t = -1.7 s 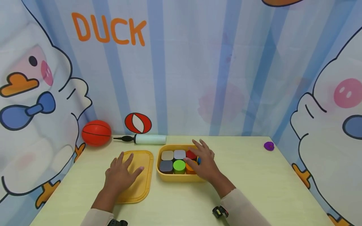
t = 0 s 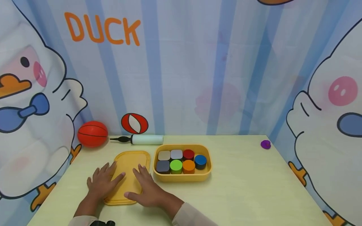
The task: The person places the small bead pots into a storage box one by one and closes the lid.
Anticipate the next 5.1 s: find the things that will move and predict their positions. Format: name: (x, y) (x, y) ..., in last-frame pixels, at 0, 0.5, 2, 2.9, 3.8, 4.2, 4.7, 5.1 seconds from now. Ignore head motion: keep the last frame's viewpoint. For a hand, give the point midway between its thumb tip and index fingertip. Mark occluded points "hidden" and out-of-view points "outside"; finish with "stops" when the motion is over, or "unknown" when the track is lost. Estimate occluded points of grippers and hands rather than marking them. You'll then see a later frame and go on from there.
yellow storage box lid: (128, 176) (128, 177) (134, 155) (162, 139) (179, 141) (183, 137) (185, 136) (182, 142)
left hand: (125, 163) (127, 166) (127, 147) (151, 137) (155, 134) (160, 133) (162, 134) (160, 140)
right hand: (134, 173) (136, 175) (145, 159) (172, 151) (206, 135) (206, 131) (206, 132) (204, 142)

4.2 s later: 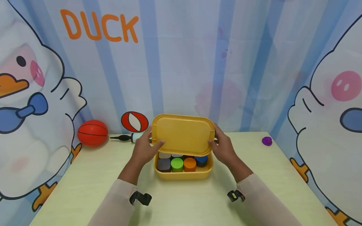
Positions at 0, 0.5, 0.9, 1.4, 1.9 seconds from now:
yellow storage box lid: (183, 135) (186, 134) (184, 140) (185, 146) (183, 153)
left hand: (160, 131) (163, 133) (160, 138) (162, 144) (161, 154)
right hand: (207, 129) (207, 130) (205, 140) (204, 146) (201, 154)

